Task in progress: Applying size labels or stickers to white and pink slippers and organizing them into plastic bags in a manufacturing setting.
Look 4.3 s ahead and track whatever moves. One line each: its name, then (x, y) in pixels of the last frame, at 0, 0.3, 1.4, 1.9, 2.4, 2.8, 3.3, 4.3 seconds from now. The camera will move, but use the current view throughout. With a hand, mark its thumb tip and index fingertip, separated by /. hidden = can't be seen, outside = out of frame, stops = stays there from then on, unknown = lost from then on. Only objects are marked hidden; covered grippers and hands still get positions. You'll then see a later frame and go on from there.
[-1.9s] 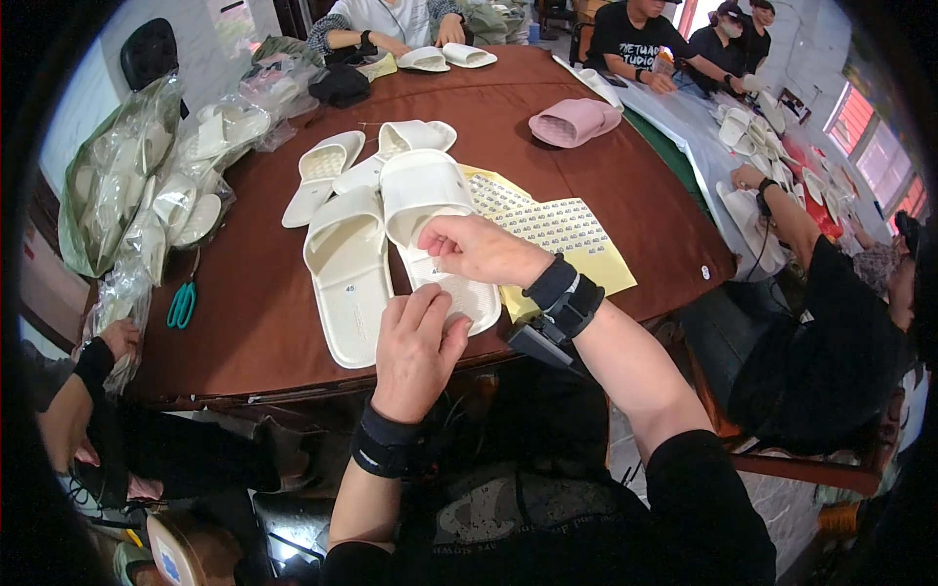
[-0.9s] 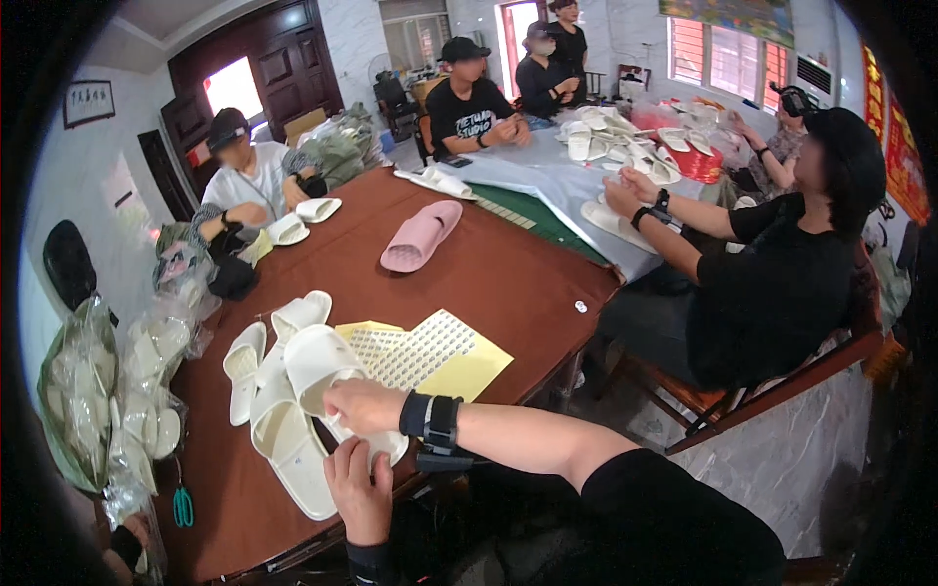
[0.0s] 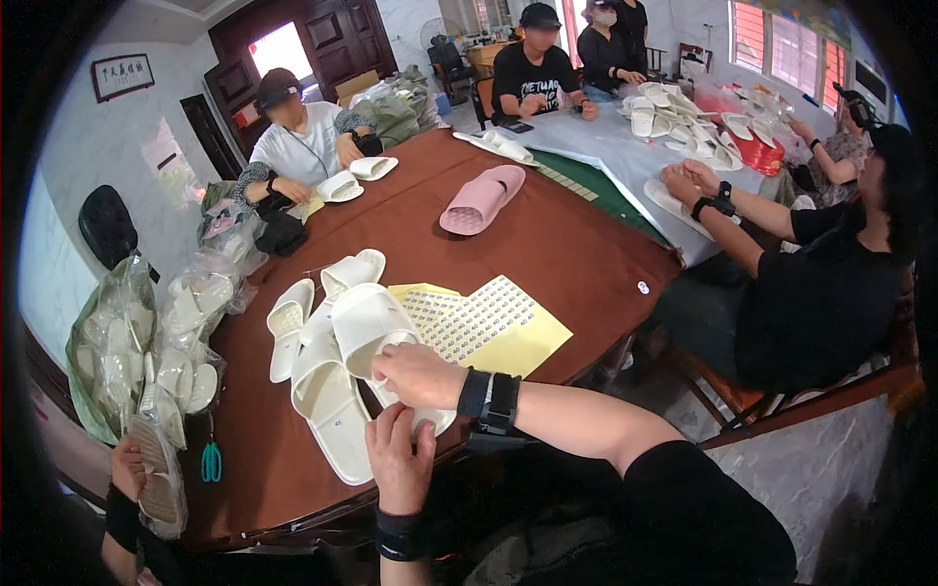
right hand: (393, 384)/(384, 376) (395, 391)/(385, 382) (507, 243)/(499, 248) (507, 253)/(497, 259) (499, 264)/(489, 271) (494, 262)/(485, 268) (493, 265)/(483, 271) (504, 255)/(492, 261)

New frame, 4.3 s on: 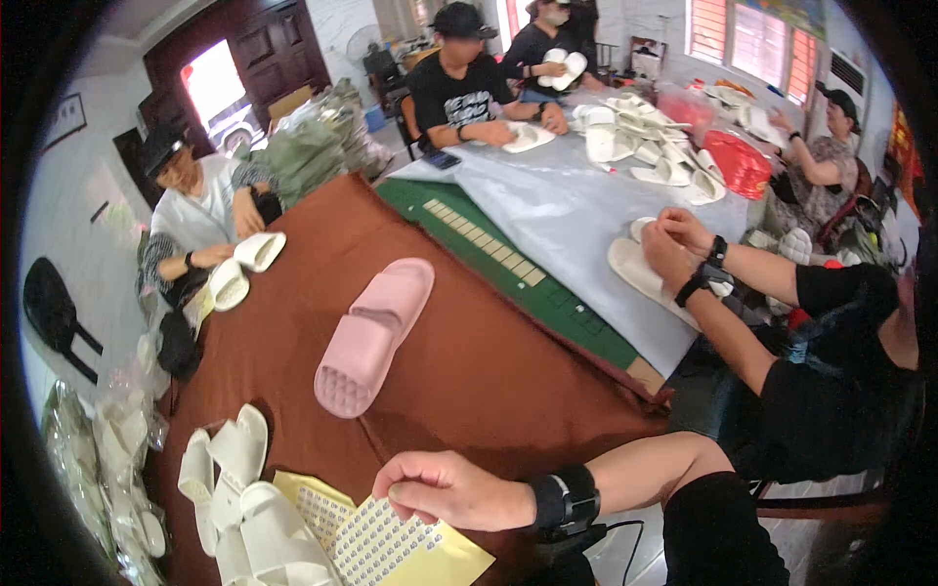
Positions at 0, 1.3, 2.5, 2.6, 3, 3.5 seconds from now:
right hand: (393, 494)/(379, 498) (432, 410)/(427, 413) (421, 401)/(417, 402) (421, 401)/(418, 403) (431, 406)/(426, 408) (439, 409)/(430, 410)

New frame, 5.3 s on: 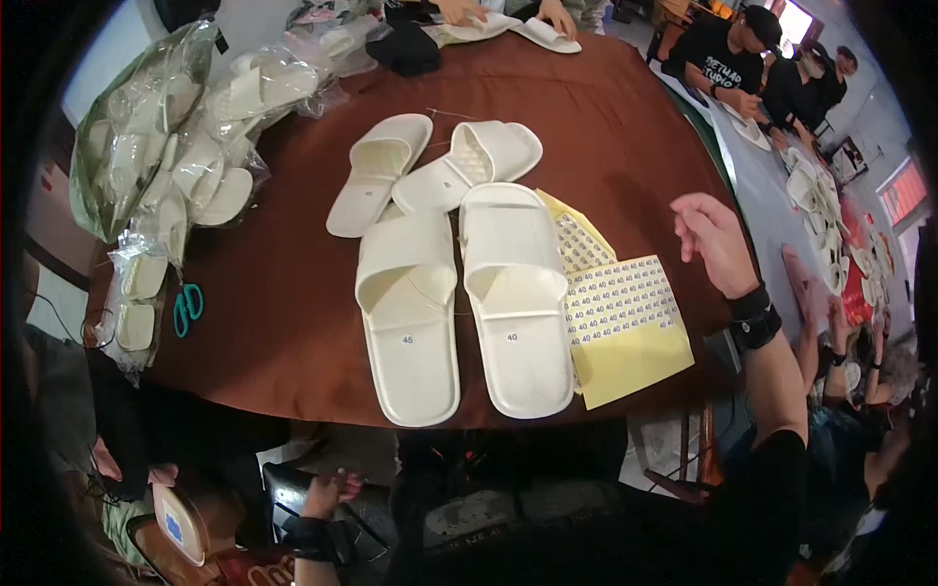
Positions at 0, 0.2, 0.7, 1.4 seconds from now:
white slide slipper: (409, 314) (409, 314) (409, 314) (385, 337)
left hand: (351, 487)/(359, 488) (315, 460)/(332, 453) (355, 405)/(350, 374) (374, 440)/(388, 414)
right hand: (682, 212)/(670, 209) (615, 209)/(598, 197) (523, 282)/(486, 221) (553, 283)/(543, 236)

